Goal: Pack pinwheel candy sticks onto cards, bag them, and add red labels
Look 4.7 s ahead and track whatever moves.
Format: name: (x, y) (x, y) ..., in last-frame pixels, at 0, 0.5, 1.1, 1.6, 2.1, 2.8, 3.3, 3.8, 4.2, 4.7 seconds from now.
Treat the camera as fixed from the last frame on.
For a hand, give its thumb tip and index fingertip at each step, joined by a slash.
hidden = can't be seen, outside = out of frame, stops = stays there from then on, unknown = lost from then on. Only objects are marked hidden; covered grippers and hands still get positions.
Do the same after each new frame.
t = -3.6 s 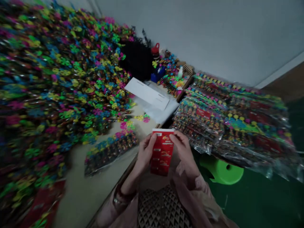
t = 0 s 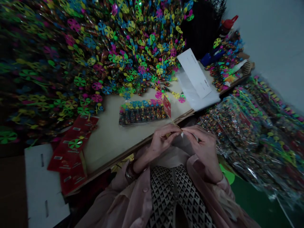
red label strip with yellow backing: (170, 114) (171, 114) (172, 113) (172, 114) (177, 118) (133, 116) (72, 132) outside outside hidden
single red label: hidden hidden hidden hidden (188, 123) (182, 126) (172, 122) (148, 116) (144, 114) (147, 113)
left hand: (181, 134)/(182, 135) (179, 132)/(180, 133) (178, 132)/(178, 132) (178, 133)/(179, 133) (169, 127)/(167, 127) (112, 118)/(107, 118) unknown
right hand: (186, 132)/(180, 132) (183, 131)/(180, 131) (183, 128)/(181, 129) (180, 132)/(178, 129) (197, 124)/(194, 126) (182, 143)/(176, 141) (171, 139)/(169, 134) (140, 132)/(140, 120) (133, 124)/(134, 112) (135, 123)/(136, 115)

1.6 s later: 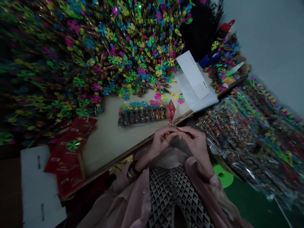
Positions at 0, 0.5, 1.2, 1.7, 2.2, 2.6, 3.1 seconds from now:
red label strip with yellow backing: (171, 115) (176, 119) (132, 117) (70, 133) outside outside hidden
single red label: hidden (187, 124) (181, 127) (171, 123) (148, 117) (143, 114) (147, 114)
left hand: (177, 133)/(178, 134) (168, 128)/(166, 128) (111, 119)/(106, 119) unknown
right hand: (179, 133)/(177, 130) (196, 125)/(193, 127) (181, 144)/(175, 142) (170, 140)/(168, 135) (139, 132)/(139, 121) (132, 125)/(133, 113) (134, 124)/(135, 116)

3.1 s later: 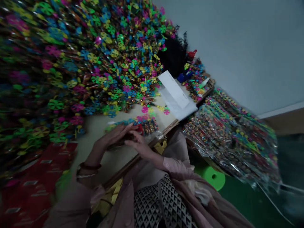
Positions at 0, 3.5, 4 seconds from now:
bagged pack of pinwheel candies: (133, 131) (219, 124) (214, 124)
left hand: (133, 129)/(137, 131) (216, 101)/(213, 104) (175, 140)/(174, 139)
right hand: (125, 141)/(126, 132) (234, 136)/(242, 130) (232, 135)/(242, 129)

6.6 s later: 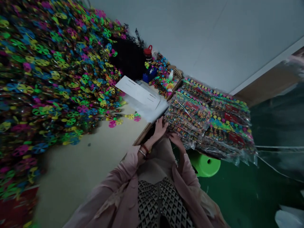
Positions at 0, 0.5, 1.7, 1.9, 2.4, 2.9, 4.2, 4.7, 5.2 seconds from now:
white slotted card: (138, 93) (138, 93) (138, 93) (138, 97) (110, 143) (102, 154) stops
left hand: (167, 124)/(164, 118) (167, 130)/(161, 119) (146, 144)/(150, 138) (132, 150)/(136, 144) (52, 165)/(55, 157) (91, 136)/(91, 132) (122, 143)/(124, 138) (117, 152)/(122, 146) (113, 150)/(118, 144)
right hand: (167, 135)/(166, 138) (188, 116)/(190, 110) (164, 109)/(163, 104) (142, 103)/(147, 93) (119, 129)/(120, 129) (98, 125)/(100, 124) (120, 88)/(127, 79) (112, 74)/(118, 75) (111, 64)/(115, 63)

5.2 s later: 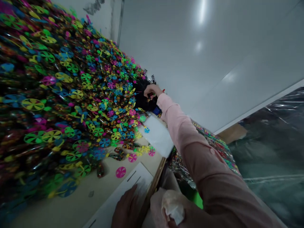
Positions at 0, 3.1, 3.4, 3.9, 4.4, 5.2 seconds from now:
clump of black plastic holder strips: hidden (171, 126) (166, 128) (164, 126) (165, 133) (165, 133)
right hand: (147, 98)/(149, 98) (173, 135)/(173, 129) (169, 140)/(169, 133) (168, 137)/(171, 130) (183, 124)/(180, 122) (180, 126)/(181, 124)

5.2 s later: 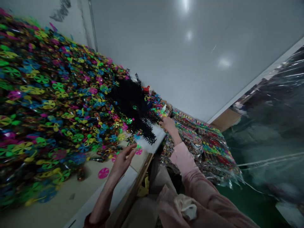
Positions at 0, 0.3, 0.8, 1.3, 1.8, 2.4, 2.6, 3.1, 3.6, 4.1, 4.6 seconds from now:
black plastic holder strip: hidden hidden hidden hidden hidden (139, 143) (108, 179) outside outside outside outside
green pinwheel candy stick: hidden hidden hidden hidden hidden hidden hidden (114, 189) (107, 192) (113, 191) (114, 191)
left hand: (137, 150)/(138, 146) (128, 156)/(130, 151) (146, 129)/(147, 132) (149, 127)/(146, 128) (134, 121)/(135, 121) (136, 150)/(135, 145) (129, 176)/(124, 168) (96, 216)/(92, 210) (102, 207)/(107, 204) stops
right hand: (160, 122)/(161, 120) (163, 115)/(161, 114) (153, 135)/(156, 127) (158, 134)/(157, 134) (161, 117)/(163, 122) (142, 140)/(144, 142) (122, 166)/(123, 169) (120, 191)/(118, 184) (114, 193)/(108, 186) (116, 175)/(111, 171) (103, 167)/(94, 161)

